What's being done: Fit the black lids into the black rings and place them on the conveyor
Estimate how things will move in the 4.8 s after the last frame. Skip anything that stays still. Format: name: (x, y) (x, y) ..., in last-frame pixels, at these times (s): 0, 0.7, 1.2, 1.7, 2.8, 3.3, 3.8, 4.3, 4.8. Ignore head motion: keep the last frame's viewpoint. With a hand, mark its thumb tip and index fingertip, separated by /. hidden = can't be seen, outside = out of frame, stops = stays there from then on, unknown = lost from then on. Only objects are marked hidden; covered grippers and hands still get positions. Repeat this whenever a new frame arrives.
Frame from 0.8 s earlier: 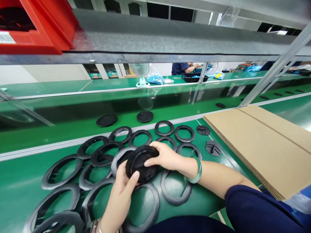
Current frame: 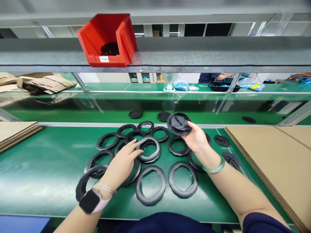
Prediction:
black ring with fitted lid: (179, 124) (185, 118) (184, 110) (186, 114) stops
black plastic ring: (148, 150) (157, 149) (161, 148) (165, 147) (162, 151) stops
black round lid: (222, 140) (222, 140) (221, 139) (221, 137) (165, 147) stops
left hand: (132, 156)/(143, 152) (158, 156)/(155, 152) unknown
right hand: (188, 122)/(184, 120) (183, 124)/(182, 123) (189, 117)/(189, 113) (219, 136)/(221, 137) (164, 150)/(165, 152) (167, 151)/(165, 150) (165, 151)/(165, 153) (165, 152)/(163, 145) (169, 142)/(170, 131)

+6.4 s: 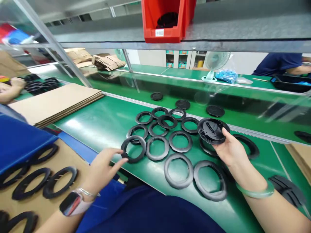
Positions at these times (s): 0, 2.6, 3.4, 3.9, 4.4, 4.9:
black plastic ring: (213, 131) (235, 115) stops
black round lid: (213, 129) (235, 114) stops
black plastic ring: (133, 149) hidden (188, 141) (184, 141) stops
black round lid: (288, 191) (285, 183) (211, 138) (186, 140) stops
right hand: (222, 129)/(217, 125) (288, 189)/(283, 180) (212, 136)/(211, 134) (190, 140)/(188, 140) (191, 141)/(190, 144) (191, 141)/(190, 144)

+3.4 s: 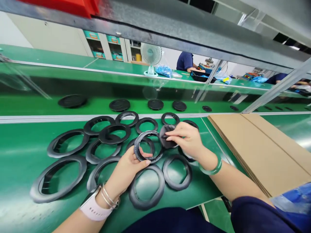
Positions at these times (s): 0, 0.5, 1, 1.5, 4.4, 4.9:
black plastic ring: (148, 147) (144, 149) (144, 149) (143, 149) (187, 96) (182, 105)
black round lid: (168, 137) (148, 145) (148, 147) (148, 147) (188, 94) (182, 105)
black plastic ring: (147, 186) (147, 186) (147, 186) (147, 186) (147, 186) (148, 173)
black round lid: (207, 109) (207, 109) (207, 109) (207, 109) hidden (195, 108)
right hand: (169, 135)/(167, 133) (149, 147)/(149, 147) (151, 148)/(152, 151) (151, 147)/(151, 150) (185, 100)/(186, 94) (196, 107)/(196, 106)

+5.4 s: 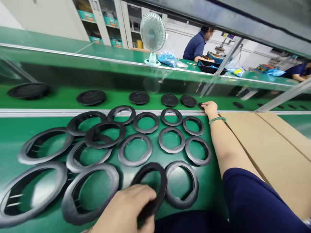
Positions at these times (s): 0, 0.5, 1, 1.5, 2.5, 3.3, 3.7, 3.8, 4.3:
black plastic ring: (147, 172) (147, 160) (153, 171) (149, 163) (152, 164) (151, 163) (151, 161) (147, 159) (149, 169)
black round lid: (201, 106) (202, 102) (162, 150) (152, 164) (154, 164) (153, 164) (156, 164) (151, 162) (150, 171)
right hand: (202, 105)/(202, 104) (203, 101)/(203, 99) (163, 148)/(162, 146) (156, 166)/(152, 162) (156, 166)/(155, 165) (157, 165)/(151, 158) (156, 163)/(150, 154) (159, 159)/(154, 146) (153, 157)/(160, 153)

